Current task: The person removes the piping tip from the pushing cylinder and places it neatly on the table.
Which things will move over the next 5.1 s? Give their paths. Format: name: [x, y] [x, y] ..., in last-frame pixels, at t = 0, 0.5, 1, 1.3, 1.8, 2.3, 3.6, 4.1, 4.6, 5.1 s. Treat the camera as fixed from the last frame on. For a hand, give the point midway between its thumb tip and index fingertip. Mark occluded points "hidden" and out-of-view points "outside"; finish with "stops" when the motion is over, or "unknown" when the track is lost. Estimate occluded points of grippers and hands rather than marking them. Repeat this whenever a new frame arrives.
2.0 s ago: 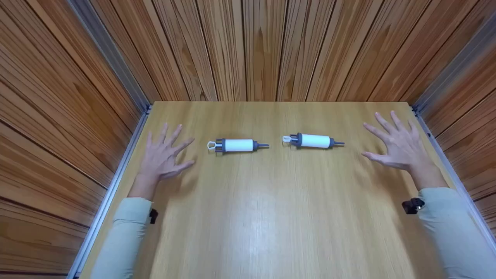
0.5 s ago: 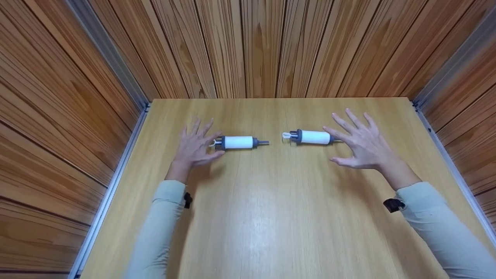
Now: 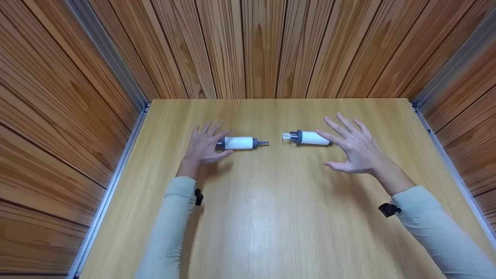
white piping cylinder with plunger: [236, 143] [236, 143] [236, 143] [236, 143] [236, 143] [237, 143] [235, 141] [239, 142] [246, 144] [250, 149]
gray piping tip: [260, 143] [260, 143] [260, 143] [260, 143] [260, 143] [259, 143] [257, 141] [262, 142] [269, 144] [275, 150]
left hand: [236, 142] [241, 142] [243, 145] [243, 146] [242, 145] [239, 143] [237, 141] [241, 143] [246, 144] [252, 150]
right hand: [324, 148] [323, 146] [328, 143] [327, 145] [326, 146] [326, 146] [317, 148] [311, 149] [304, 153] [302, 154]

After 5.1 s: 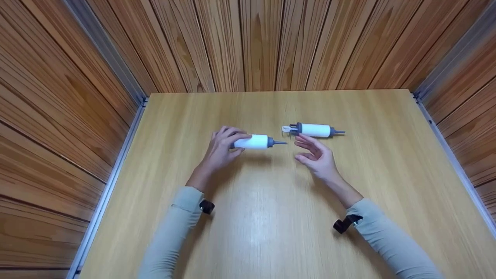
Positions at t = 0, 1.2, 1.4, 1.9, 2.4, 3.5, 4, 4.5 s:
white piping cylinder with plunger: [250, 142] [264, 151] [265, 153] [267, 155] stops
gray piping tip: [274, 143] [293, 151] [294, 153] [297, 154] [298, 155] stops
left hand: [252, 143] [266, 154] [267, 156] [269, 158] stops
right hand: [302, 147] [299, 150] [296, 153] [297, 155] [298, 155] [298, 156] [297, 159] [300, 155]

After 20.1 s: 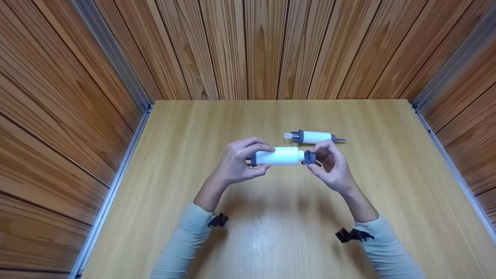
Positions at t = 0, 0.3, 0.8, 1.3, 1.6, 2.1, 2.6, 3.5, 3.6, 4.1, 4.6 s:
white piping cylinder with plunger: [275, 157] [273, 152] [270, 145] [265, 140] [261, 141] [255, 140] [250, 145] [246, 153] stops
gray piping tip: [310, 157] [313, 156] [318, 154] stops
left hand: [275, 158] [273, 155] [269, 148] [265, 143] [261, 142] [255, 142] [249, 146] [246, 154] stops
right hand: [315, 159] [317, 158] [324, 157] stops

